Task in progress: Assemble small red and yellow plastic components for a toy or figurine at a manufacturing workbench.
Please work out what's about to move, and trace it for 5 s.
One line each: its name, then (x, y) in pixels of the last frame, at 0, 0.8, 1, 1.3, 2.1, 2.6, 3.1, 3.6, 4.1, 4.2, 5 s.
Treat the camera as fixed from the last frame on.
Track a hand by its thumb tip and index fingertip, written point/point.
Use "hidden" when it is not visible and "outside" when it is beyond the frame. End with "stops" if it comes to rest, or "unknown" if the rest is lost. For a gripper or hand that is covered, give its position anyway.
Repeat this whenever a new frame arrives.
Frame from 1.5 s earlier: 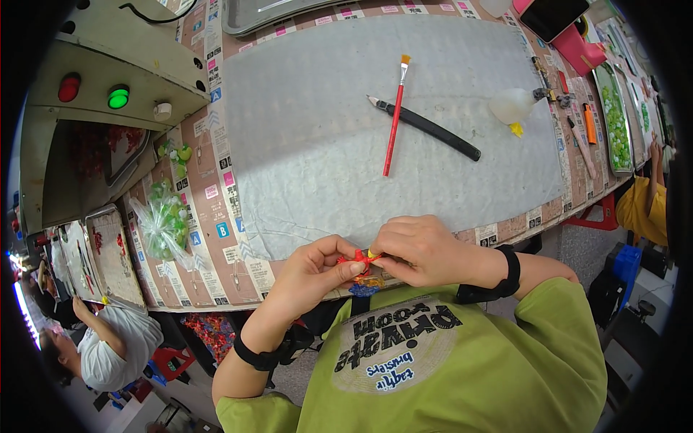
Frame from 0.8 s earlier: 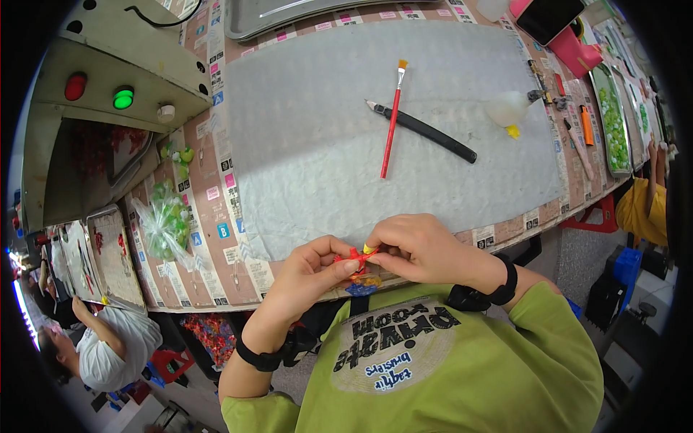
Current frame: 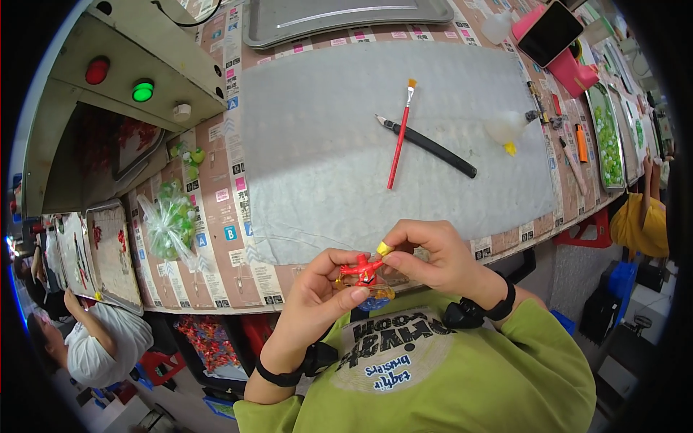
red figurine with blue and gold base: (366, 278) (360, 272) (350, 271) (332, 268) (333, 260) (340, 262) (338, 266) (332, 272) (303, 281) (301, 280) hidden
red paintbrush: (402, 134) (402, 134) (402, 134) (402, 137) (449, 183) (388, 240) (394, 254) (383, 249) (420, 168) (371, 155) (371, 155)
left hand: (364, 287)/(366, 261) (368, 288)/(342, 235) (358, 287)/(336, 233) (339, 282)/(312, 226) (344, 272)/(311, 217) (348, 267)/(296, 214) (346, 286)/(315, 238) (353, 287)/(305, 234) (329, 280)/(259, 231) (311, 282)/(255, 230) (156, 325)/(152, 321)
right hand: (387, 259)/(386, 252) (405, 212)/(401, 200) (437, 151)/(428, 133) (417, 122)/(404, 111) (406, 184)/(398, 168) (359, 270)/(365, 253) (373, 275)/(365, 266) (360, 279)/(357, 265) (419, 174)/(408, 145) (428, 156)/(418, 123) (352, 237)/(313, 194)

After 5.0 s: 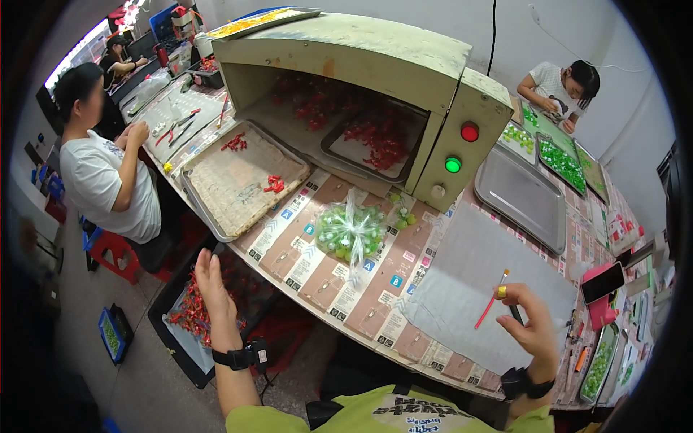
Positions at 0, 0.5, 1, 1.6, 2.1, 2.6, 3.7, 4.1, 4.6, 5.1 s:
red figurine with blue base: hidden hidden hidden (336, 148) (450, 297) (470, 326) (476, 324) (481, 322) stops
left hand: (213, 258)/(204, 250) (296, 232)/(298, 228) (293, 237)/(296, 234) (291, 234)/(293, 232) (443, 319)/(448, 282) (461, 334)/(469, 316) (469, 343)/(472, 301) (463, 341)/(465, 297) (438, 323)/(445, 305) (457, 334)/(460, 309)
right hand: (498, 323)/(503, 295) (363, 150)/(364, 142) (343, 129)/(352, 117) (371, 148)/(350, 140) (492, 296)/(466, 282) (486, 333)/(484, 313) (476, 342)/(485, 326) (477, 342)/(485, 324) (487, 339)/(492, 327) (492, 340)/(493, 330)

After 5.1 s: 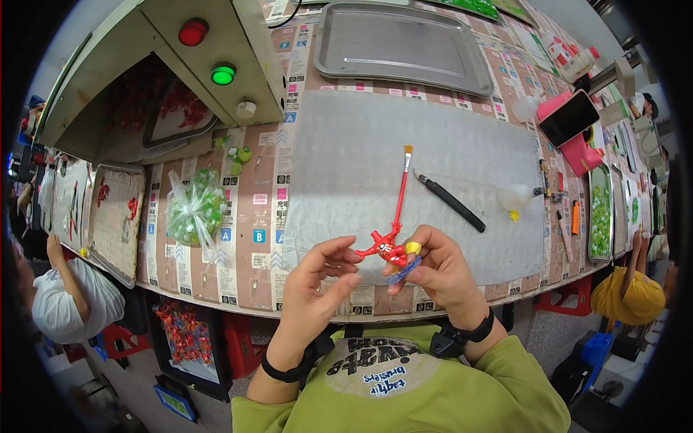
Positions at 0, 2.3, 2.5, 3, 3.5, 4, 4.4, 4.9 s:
red figurine with blue base: (391, 252) (370, 285) (374, 285) (378, 283) (369, 276) (181, 187) (162, 100) hidden
left hand: (358, 277)/(349, 240) (360, 285)/(344, 260) (368, 289)/(348, 260) (373, 288)/(340, 253) (368, 287)/(355, 256) (170, 194)/(184, 192) (153, 103)/(167, 110) (157, 119)/(161, 117)
right hand: (409, 275)/(410, 254) (388, 278)/(382, 263) (391, 275)/(381, 261) (388, 282)/(375, 264) (377, 293)/(368, 285) (379, 267)/(377, 269) (358, 264)/(359, 264) (366, 238)/(368, 238)

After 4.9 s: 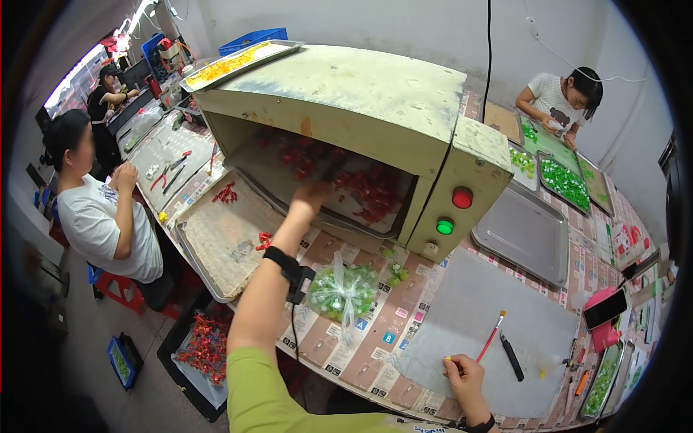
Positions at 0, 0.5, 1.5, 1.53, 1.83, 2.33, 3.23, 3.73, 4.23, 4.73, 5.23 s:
red figurine with gold ring: hidden hidden hidden hidden hidden hidden (429, 390) (443, 383) (443, 390) (442, 388) (431, 381)
left hand: (330, 187)/(329, 184) (290, 163)/(300, 159) (274, 140)/(281, 146) (279, 146)/(285, 150) (293, 184)/(296, 168) (288, 186)/(287, 177) (425, 386)/(433, 374) (439, 396)/(446, 372) (439, 400)/(446, 377) (439, 397)/(444, 374) (437, 389)/(434, 355)
right hand: (447, 363)/(448, 364) (444, 360)/(446, 360) (445, 360)/(447, 359) (446, 360)/(448, 359) (443, 363)/(445, 364) (441, 364)/(444, 366) (442, 393)/(444, 376) (453, 396)/(467, 386) (461, 393)/(462, 390) (495, 383)/(498, 381) (548, 380)/(551, 379)

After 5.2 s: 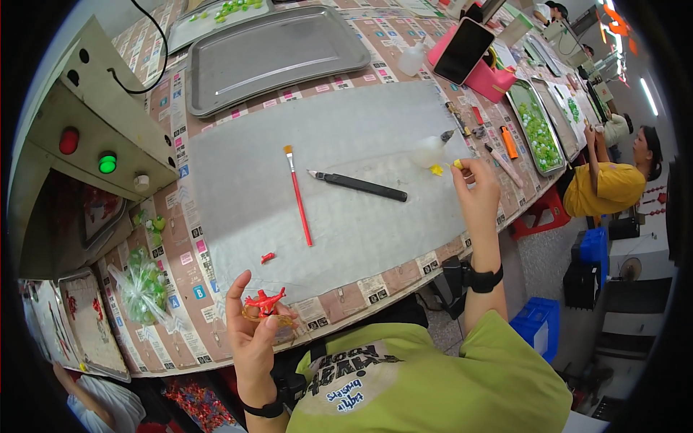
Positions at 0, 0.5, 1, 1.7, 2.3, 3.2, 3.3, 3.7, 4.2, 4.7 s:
red figurine with gold ring: (266, 306) (277, 304) (303, 307) (300, 311) (304, 313) (319, 327) (318, 323) (272, 310) (298, 317) (295, 318)
translucent glue bottle: (429, 152) (429, 152) (429, 152) (429, 152) (429, 152) (429, 152) (429, 152) (429, 152) (444, 166) (395, 269)
left hand: (274, 314)/(248, 272) (283, 312)/(262, 273) (315, 322)/(269, 266) (313, 322)/(311, 306) (316, 328)/(316, 312) (335, 337)/(316, 298) (332, 336)/(313, 300) (282, 321)/(264, 298) (316, 325)/(295, 301) (310, 325)/(297, 309)
right hand: (454, 172)/(458, 168) (450, 180)/(453, 177) (330, 286)/(331, 273) (300, 298)/(319, 307) (305, 301)/(318, 304) (316, 316)/(325, 308) (318, 308)/(325, 305) (458, 141)/(461, 135) (433, 174)/(434, 150) (389, 307)/(388, 245)

